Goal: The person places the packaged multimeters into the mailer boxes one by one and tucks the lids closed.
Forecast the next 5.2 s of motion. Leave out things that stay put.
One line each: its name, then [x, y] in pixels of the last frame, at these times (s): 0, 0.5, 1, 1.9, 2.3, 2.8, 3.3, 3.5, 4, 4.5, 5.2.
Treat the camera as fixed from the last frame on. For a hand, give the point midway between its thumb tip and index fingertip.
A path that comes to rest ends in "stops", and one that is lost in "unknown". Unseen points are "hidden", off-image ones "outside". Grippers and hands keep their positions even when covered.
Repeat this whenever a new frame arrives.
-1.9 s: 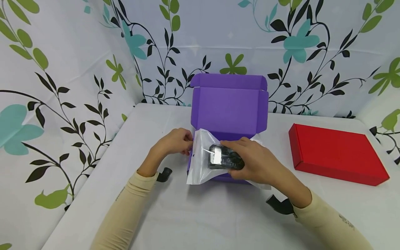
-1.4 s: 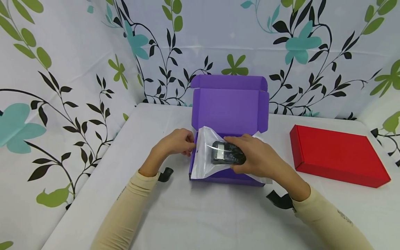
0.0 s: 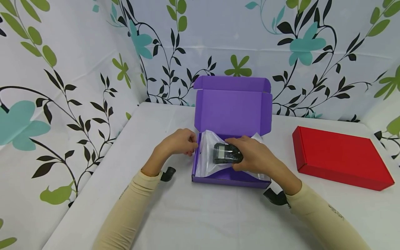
left hand: [192, 147] [192, 147] [192, 147] [193, 142] [192, 125] [192, 118] [193, 118] stops
right hand: [225, 154] [224, 156] [224, 158] [224, 160] [234, 143] [255, 126] [265, 121] [264, 121] [265, 120] [265, 119] [265, 116]

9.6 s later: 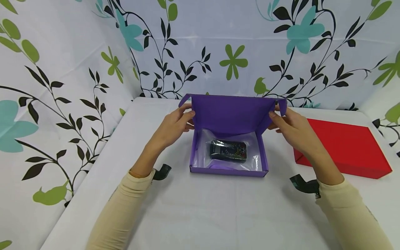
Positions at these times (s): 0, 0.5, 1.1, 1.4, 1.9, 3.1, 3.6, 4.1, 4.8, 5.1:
purple mailer box: [229, 135] [230, 137] [230, 139] [230, 140] [230, 144] [230, 148] stops
left hand: [192, 109] [191, 113] [187, 114] [185, 112] [186, 119] [186, 132] [186, 138] [186, 142] [186, 148] [186, 150]
right hand: [266, 112] [266, 116] [266, 121] [267, 123] [275, 124] [276, 138] [275, 143] [274, 147] [273, 153] [272, 155]

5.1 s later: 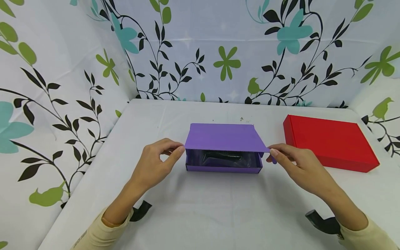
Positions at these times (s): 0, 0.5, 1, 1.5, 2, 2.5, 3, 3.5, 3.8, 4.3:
left hand: [181, 149] [182, 152] [182, 155] [183, 157] [183, 160] [184, 162] [184, 165] [184, 166] [184, 168] [184, 172]
right hand: [265, 151] [264, 156] [263, 161] [262, 165] [260, 166] [260, 167] [259, 167] [259, 170] [258, 170] [257, 173]

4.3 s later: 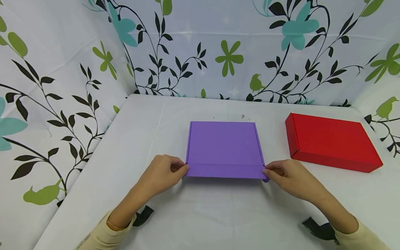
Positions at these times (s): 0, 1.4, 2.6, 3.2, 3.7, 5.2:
right hand: [260, 172] [255, 177] [262, 177] [260, 178] [254, 162] unknown

